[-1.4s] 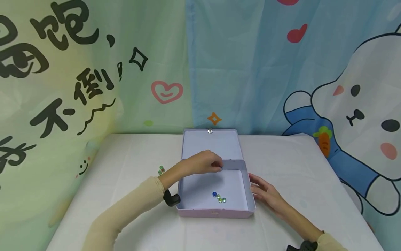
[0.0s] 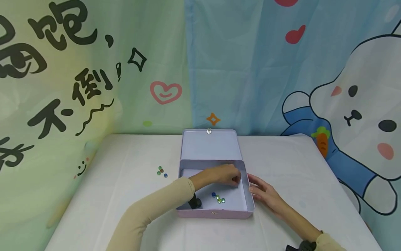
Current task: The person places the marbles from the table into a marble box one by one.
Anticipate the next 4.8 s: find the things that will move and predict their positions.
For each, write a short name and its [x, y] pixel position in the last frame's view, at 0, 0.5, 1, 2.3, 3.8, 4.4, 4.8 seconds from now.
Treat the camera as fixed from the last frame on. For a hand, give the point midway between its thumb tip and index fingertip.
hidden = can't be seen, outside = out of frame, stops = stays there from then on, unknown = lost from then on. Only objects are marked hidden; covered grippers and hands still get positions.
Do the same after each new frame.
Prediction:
green glass marble: [159, 173] [159, 173] hidden hidden hidden [211, 153] [231, 158]
left hand: [241, 183] [242, 178] [215, 151] [167, 172] [182, 164] [215, 155] [234, 160]

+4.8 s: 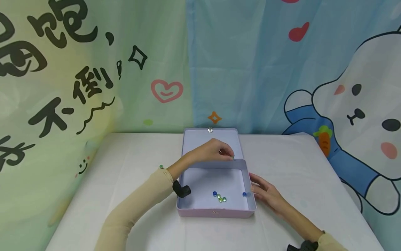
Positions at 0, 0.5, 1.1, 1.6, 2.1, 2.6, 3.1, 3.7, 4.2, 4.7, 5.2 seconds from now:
green glass marble: [233, 158] hidden hidden hidden hidden [215, 192] stops
green glass marble: [161, 167] [161, 167] [161, 167] [161, 167] [161, 167] [161, 167] [161, 167] [161, 167] [161, 166] [169, 156] [199, 159]
left hand: [236, 159] [239, 176] [238, 179] [237, 180] [237, 180] [237, 175] [198, 147] [169, 165] [169, 165] [176, 157] [204, 160]

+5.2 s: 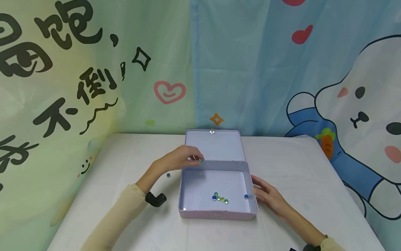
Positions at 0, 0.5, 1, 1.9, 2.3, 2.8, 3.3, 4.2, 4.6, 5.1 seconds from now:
green glass marble: [201, 160] [225, 173] [235, 180] hidden hidden [227, 197] stops
reddish brown glass marble: [165, 170] [165, 170] [165, 170] [165, 170] [165, 170] [165, 170] [165, 170] [165, 171] [165, 171] [177, 160]
left hand: [206, 162] [230, 175] [239, 181] [238, 185] [238, 185] [242, 172] [205, 140] [172, 170] [172, 170] [183, 161]

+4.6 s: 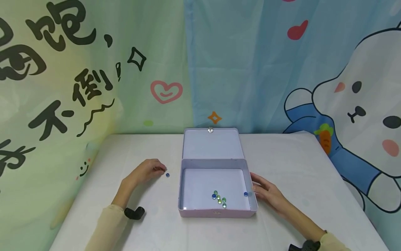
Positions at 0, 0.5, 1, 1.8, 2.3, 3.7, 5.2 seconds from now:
reddish brown glass marble: [164, 171] [175, 159] [191, 150] [231, 172] hidden [225, 205] [225, 205]
left hand: [170, 170] [181, 161] [196, 152] [236, 173] [237, 179] [239, 177] [173, 173]

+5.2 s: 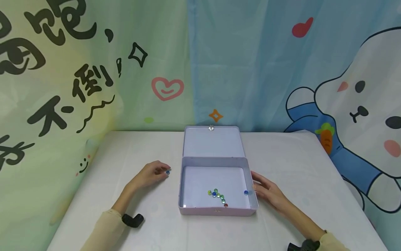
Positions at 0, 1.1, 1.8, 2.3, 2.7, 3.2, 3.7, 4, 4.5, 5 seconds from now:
light blue glass marble: [168, 172] [170, 168] [187, 160] [202, 163] [220, 162] [237, 171] [237, 180] [235, 183] [235, 185] [232, 193]
left hand: [174, 171] [177, 168] [193, 162] [207, 165] [224, 163] [240, 172] [241, 178] [240, 182] [240, 184] [244, 175]

